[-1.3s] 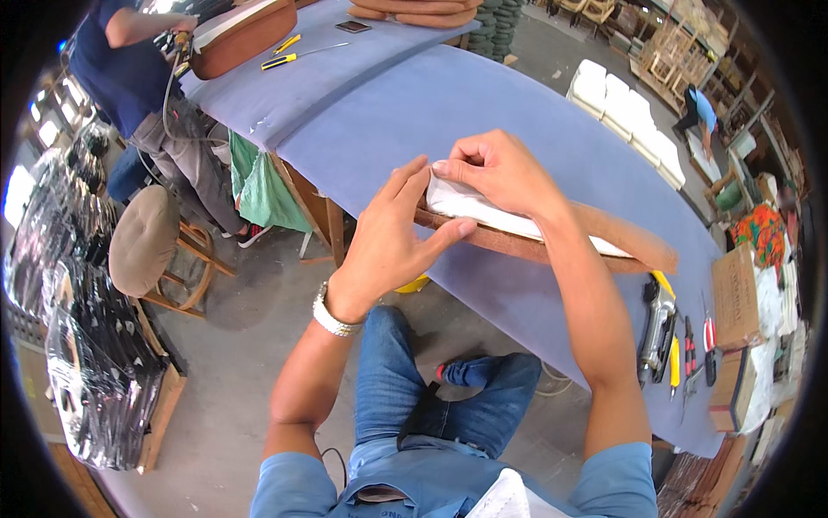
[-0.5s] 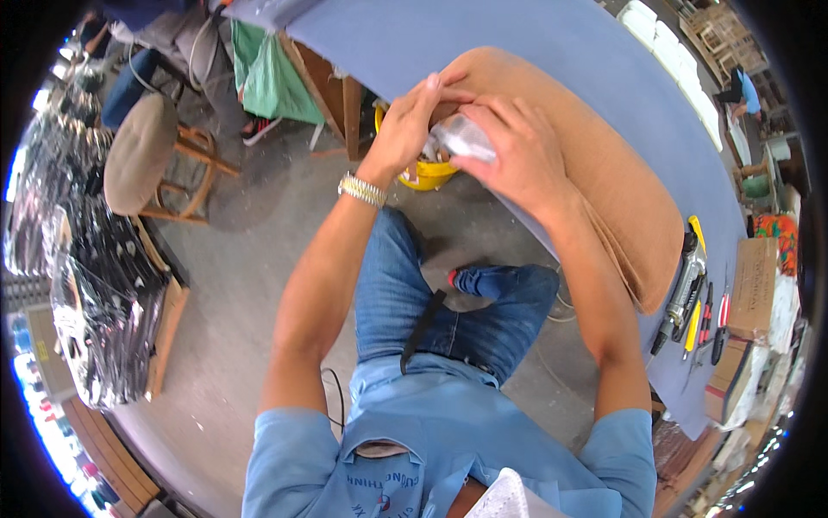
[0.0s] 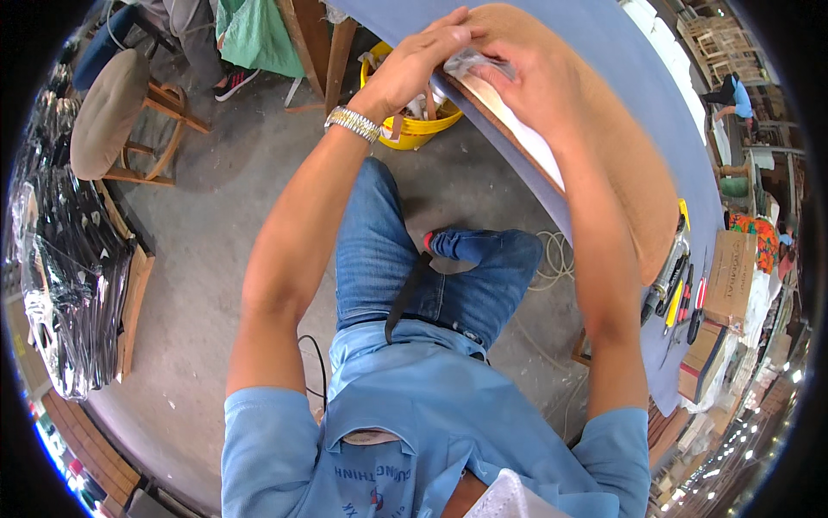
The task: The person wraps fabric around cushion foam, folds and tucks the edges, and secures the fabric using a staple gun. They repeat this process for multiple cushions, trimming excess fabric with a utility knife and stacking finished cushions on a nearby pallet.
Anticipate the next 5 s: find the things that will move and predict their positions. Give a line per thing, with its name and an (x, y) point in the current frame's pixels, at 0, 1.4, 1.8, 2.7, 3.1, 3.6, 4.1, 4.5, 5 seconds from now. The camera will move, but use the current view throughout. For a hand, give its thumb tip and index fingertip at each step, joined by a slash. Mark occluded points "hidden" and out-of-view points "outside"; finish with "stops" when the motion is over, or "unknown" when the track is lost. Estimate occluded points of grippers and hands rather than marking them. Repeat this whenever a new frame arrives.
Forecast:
brown fabric-covered cushion: (589, 136) (656, 105) (655, 88) (674, 112) (667, 113) (669, 120) (658, 109) (656, 101) (662, 106)
yellow utility knife: (674, 304) (674, 304) (674, 295) (755, 216) (709, 186) (697, 178) (686, 175) (675, 172) (677, 175)
left hand: (454, 29)/(480, 31) (603, 41)/(568, 28) (591, 26)/(577, 25) (612, 71)/(590, 74) (603, 82)/(586, 86) (602, 86)/(583, 89) (588, 77)/(567, 85) (577, 66)/(558, 76) (589, 67)/(570, 81)
right hand: (483, 71)/(481, 56) (680, 286)/(688, 282) (660, 298)/(668, 294) (712, 186)/(720, 169) (675, 152)/(674, 150) (667, 138)/(662, 141) stops

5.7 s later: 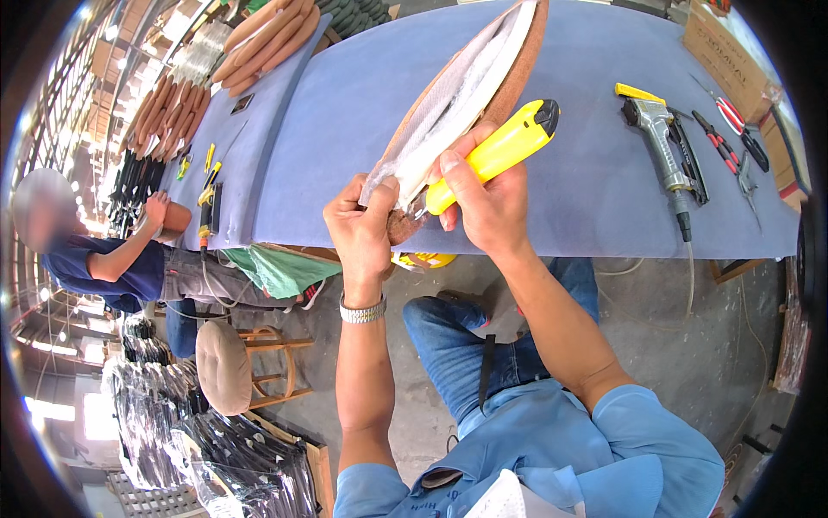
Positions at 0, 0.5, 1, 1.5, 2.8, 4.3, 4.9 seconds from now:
brown fabric-covered cushion: (455, 106) (457, 116) (450, 96) (419, 96) (469, 169) (540, 165) (525, 169)
yellow utility knife: (489, 158) (540, 132) (722, 166) (710, 159) stops
left hand: (387, 178)/(392, 199) (375, 169)/(385, 189) (306, 124)/(351, 143) (287, 125)/(332, 145) (352, 202)/(369, 199) (369, 214)/(363, 204) (371, 210)/(356, 206)
right hand: (441, 158)/(452, 158) (527, 106)/(519, 113) (714, 168)/(724, 169) (425, 93)/(369, 54) (394, 233)/(390, 223) (380, 198)/(374, 194) (376, 204)/(373, 195)

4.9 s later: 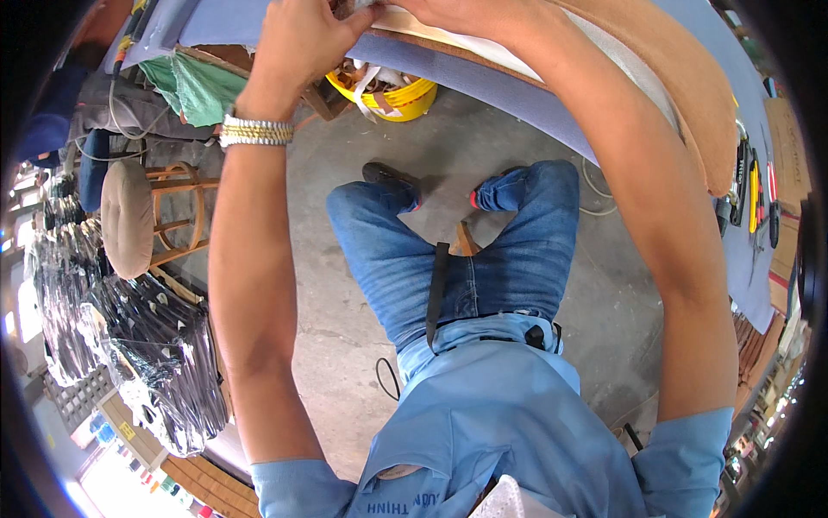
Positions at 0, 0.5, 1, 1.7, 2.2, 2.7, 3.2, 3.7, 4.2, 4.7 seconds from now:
brown fabric-covered cushion: (627, 58) (613, 43) (573, 9) outside (563, 8) (573, 25) (570, 42) (551, 6) outside (560, 3)
left hand: (373, 2)/outside (345, 16)/(335, 8) (364, 12)/outside (366, 3)/outside (355, 12)/outside outside (349, 13)/outside (367, 12)/outside (377, 2)/outside (361, 0)/outside
right hand: outside (364, 19)/(366, 2) outside outside outside (366, 2)/outside (365, 2)/outside outside outside outside

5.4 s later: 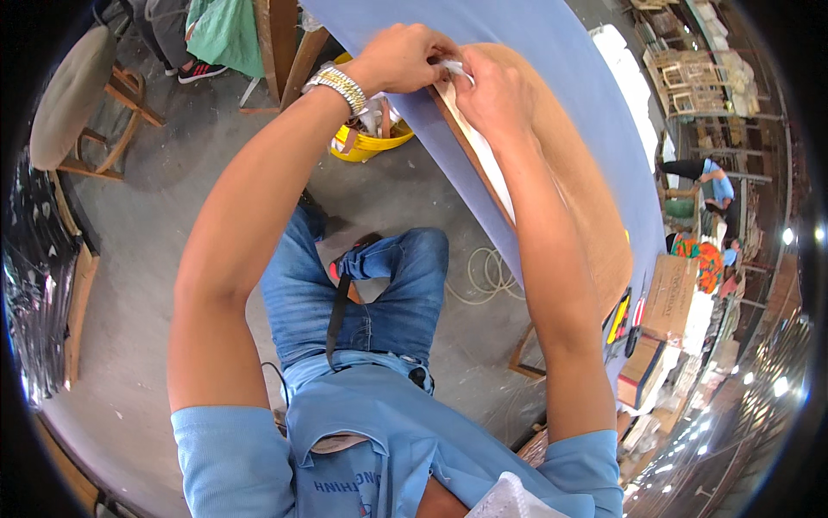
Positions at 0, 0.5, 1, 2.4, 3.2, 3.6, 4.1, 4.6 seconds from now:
brown fabric-covered cushion: (556, 168) (562, 174) (508, 188) (558, 185) (548, 189) (539, 185) (541, 184) (538, 193)
yellow and blue handled screwdriver: (625, 247) (625, 247) (625, 247) (563, 104) (550, 43) (535, 29) (535, 19) (562, 30)
left hand: (440, 74)/(450, 52) (447, 76)/(454, 58) (399, 62)/(415, 45) (432, 85)/(448, 71) (428, 92)/(432, 74) (419, 84)/(428, 64) (420, 87)/(415, 68) (416, 88)/(413, 62)
right hand: (461, 79)/(462, 67) (466, 82)/(466, 70) (539, 152)/(546, 119) (579, 51)/(564, 73) outside/(509, 20) outside/(496, 5) outside/(479, 0) outside/(510, 14)

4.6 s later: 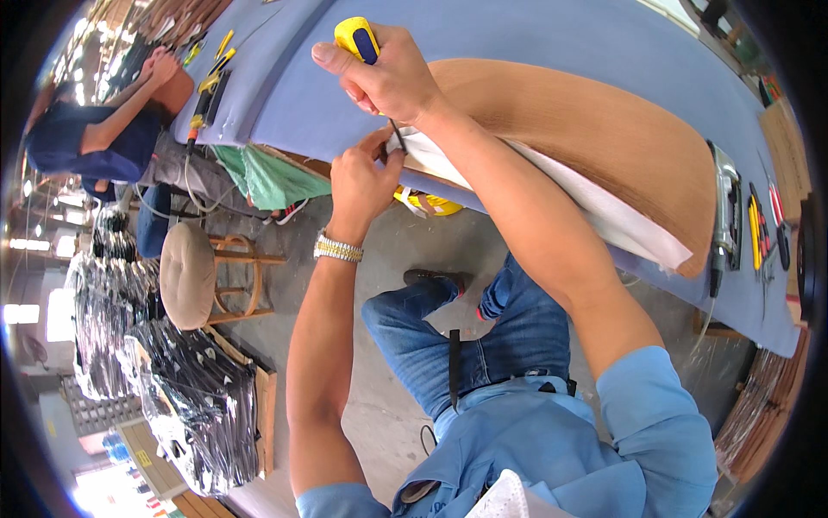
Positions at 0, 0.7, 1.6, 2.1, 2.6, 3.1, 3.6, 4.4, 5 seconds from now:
brown fabric-covered cushion: (569, 155) (536, 155) (529, 119) (587, 37) outside (577, 19) outside hidden outside
yellow and blue handled screwdriver: (364, 52) (750, 184) (746, 178) stops
left hand: (396, 154)/(383, 135) (367, 185)/(366, 178) (404, 122)/(390, 103) (593, 30)/(570, 30) outside outside unknown
right hand: (311, 51)/(348, 74) (743, 186)/(754, 181) (606, 130)/(589, 106) (611, 49)/(633, 54) outside outside/(585, 4) unknown

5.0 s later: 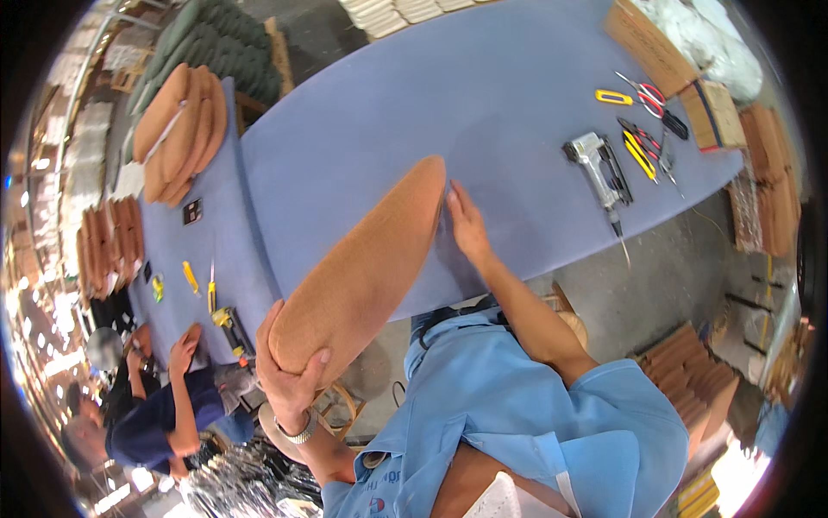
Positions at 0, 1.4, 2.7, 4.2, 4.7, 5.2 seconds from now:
brown fabric-covered cushion: (362, 272) (357, 275) (525, 489) outside outside outside
left hand: (327, 350)/(271, 304) (241, 317)/(281, 290) (571, 455)/(565, 442) outside outside outside
right hand: (450, 194)/(452, 182) (437, 283)/(433, 277) outside/(497, 516) outside outside outside

